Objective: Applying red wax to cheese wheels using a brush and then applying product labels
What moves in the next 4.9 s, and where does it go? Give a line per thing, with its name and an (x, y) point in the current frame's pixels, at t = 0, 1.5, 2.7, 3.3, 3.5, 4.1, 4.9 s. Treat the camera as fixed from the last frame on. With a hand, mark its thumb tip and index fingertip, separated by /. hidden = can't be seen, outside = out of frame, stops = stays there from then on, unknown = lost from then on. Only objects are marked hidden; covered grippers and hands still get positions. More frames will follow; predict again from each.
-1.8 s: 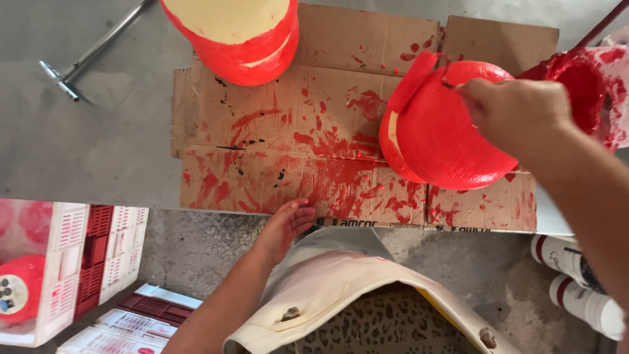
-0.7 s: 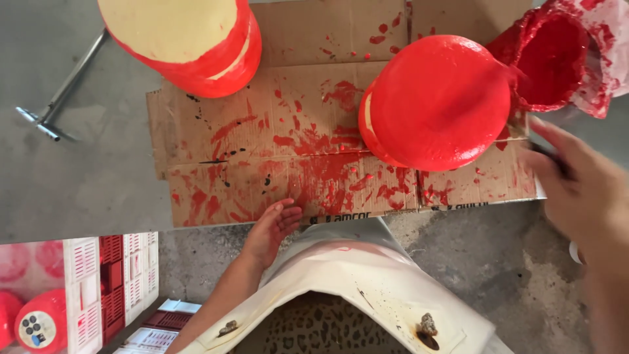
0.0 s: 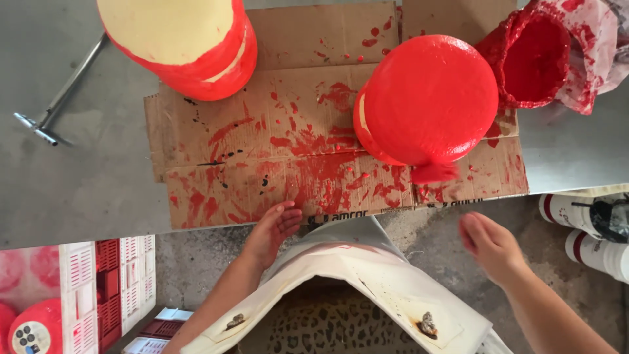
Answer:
small paint roller: (440, 174) (514, 117) (515, 105) stops
round product label: hidden outside outside outside outside (467, 88) (455, 93)
left hand: (282, 208)/(292, 203) (327, 189)/(338, 186) (343, 199)/(343, 199) (378, 193)/(376, 190) (380, 196)/(376, 191) (391, 183)/(367, 157) (434, 98)/(432, 43)
right hand: (467, 214)/(462, 240) (557, 159)/(554, 188) outside outside outside (515, 88)/(522, 53) (490, 95)/(471, 74)

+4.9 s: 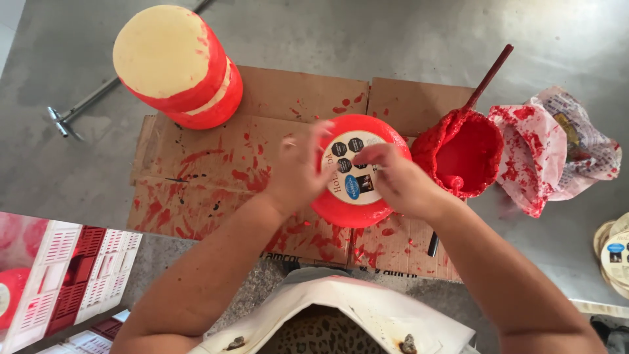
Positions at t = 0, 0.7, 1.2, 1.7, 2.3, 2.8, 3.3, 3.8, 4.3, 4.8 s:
fully red waxed cheese wheel: (359, 171) (359, 171) (359, 171) (359, 171) (358, 172) (362, 168) (197, 216) outside outside (21, 239)
round product label: (356, 167) (360, 167) (360, 167) (360, 167) (363, 169) (364, 168) (185, 226) outside outside (7, 239)
left hand: (337, 168)/(332, 123) (301, 190)/(291, 159) (275, 218)/(260, 190) (266, 216)/(253, 187) (283, 147)/(315, 163) (299, 145)/(321, 155) (146, 224)/(170, 223) outside outside outside/(5, 266)
right hand: (380, 175)/(364, 154) (394, 213)/(384, 198) (340, 166)/(330, 148) (413, 197)/(410, 175) (443, 164)/(400, 170) (421, 128)/(379, 156) (166, 182)/(187, 192) outside/(10, 265) outside outside/(8, 223)

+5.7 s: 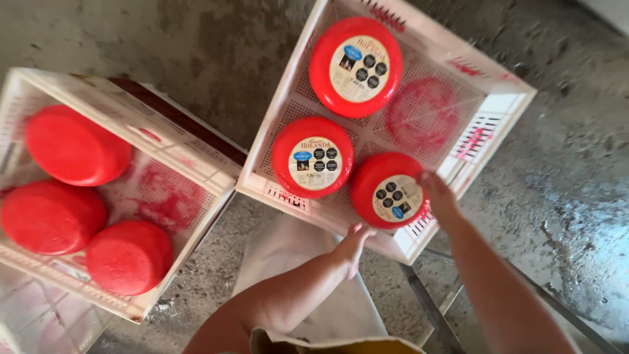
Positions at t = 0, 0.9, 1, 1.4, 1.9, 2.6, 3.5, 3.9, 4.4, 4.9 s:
left hand: (378, 226)/(359, 221) (320, 352)/(325, 335) outside outside outside outside outside outside outside outside
right hand: (425, 174)/(424, 170) outside outside outside outside outside outside outside outside outside

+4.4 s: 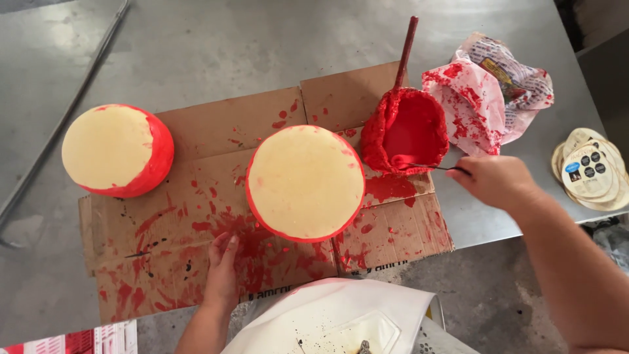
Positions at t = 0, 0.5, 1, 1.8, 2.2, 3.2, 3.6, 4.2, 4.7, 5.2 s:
small paint roller: (411, 163) (428, 119) (428, 126) (392, 144) (324, 134) (329, 123) (366, 163) (367, 162) (366, 189) (358, 211)
left hand: (233, 240)/(229, 234) (230, 248)/(225, 242) (234, 253)/(225, 245) (226, 246)/(213, 234) (235, 192)/(211, 171) (259, 164)/(242, 148) (283, 133)/(268, 127) (278, 140)/(272, 132) (280, 139)/(272, 134) (287, 138)/(279, 135)
right hand: (450, 173)/(467, 177) (467, 141)/(461, 161) (470, 162)/(464, 164) (436, 188)/(421, 169) (369, 175)/(357, 153) (366, 158)/(359, 148) (401, 204)/(390, 194) (392, 210)/(386, 191) (409, 237)/(395, 215) (391, 255)/(386, 238)

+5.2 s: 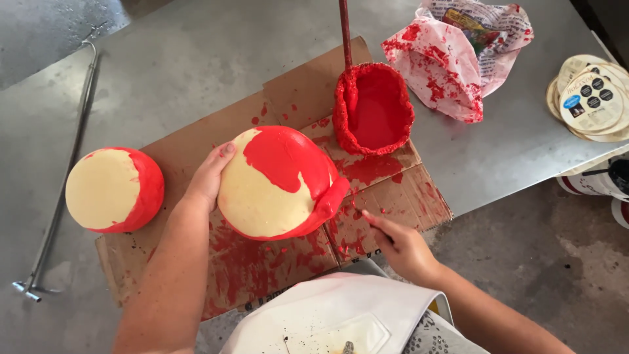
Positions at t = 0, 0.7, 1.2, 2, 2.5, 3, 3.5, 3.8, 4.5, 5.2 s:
small paint roller: (333, 197) (313, 149) (316, 178) (296, 130) (316, 147) (294, 173) (320, 188) (308, 136) (311, 192) (333, 202)
partly waxed yellow cheese wheel: (276, 183) (267, 187) (267, 188) (265, 187) (263, 189) (265, 189) (268, 187) stops
left hand: (241, 142)/(240, 140) (216, 184)/(211, 189) (204, 178)/(211, 178) (209, 175)/(217, 174) (208, 200)/(225, 193) (213, 203)/(225, 198) (219, 201)/(230, 197) (216, 199)/(236, 192) (213, 199)/(239, 193) (222, 210)/(243, 202)
right hand: (372, 234)/(364, 218) (356, 188)/(345, 167) (379, 211)/(357, 193) (333, 176)/(327, 162) (347, 190)/(341, 172) (362, 196)/(330, 182) (387, 218)/(360, 202) (344, 177)/(338, 160) (363, 222)/(347, 207) (367, 240)/(362, 225)

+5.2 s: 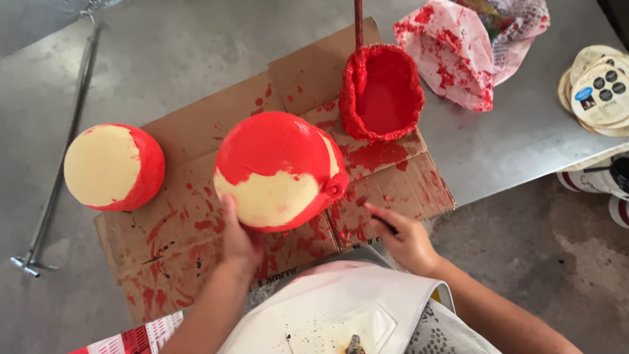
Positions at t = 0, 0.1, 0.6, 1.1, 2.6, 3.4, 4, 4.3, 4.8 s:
small paint roller: (337, 187) (345, 172) (353, 160) (348, 179) (326, 130) (339, 175) (326, 179) (305, 139) (331, 138)
partly waxed yellow cheese wheel: (274, 171) (279, 172) (281, 176) (286, 174) (281, 181) (277, 189) stops
left hand: (224, 189)/(246, 183) (243, 202)/(262, 198) (255, 226)/(276, 234) (228, 229)/(249, 221) (189, 173)/(240, 173) (198, 220)/(242, 217) (204, 242)/(243, 237) (208, 237)/(247, 235) (190, 200)/(234, 205)
right hand: (370, 226)/(366, 210) (388, 203)/(380, 193) (392, 196)/(382, 214) (382, 218)/(381, 241) (354, 167)/(359, 188) (368, 218)/(384, 225) (360, 208)/(380, 224) (340, 167)/(356, 191) (364, 180)/(368, 205)

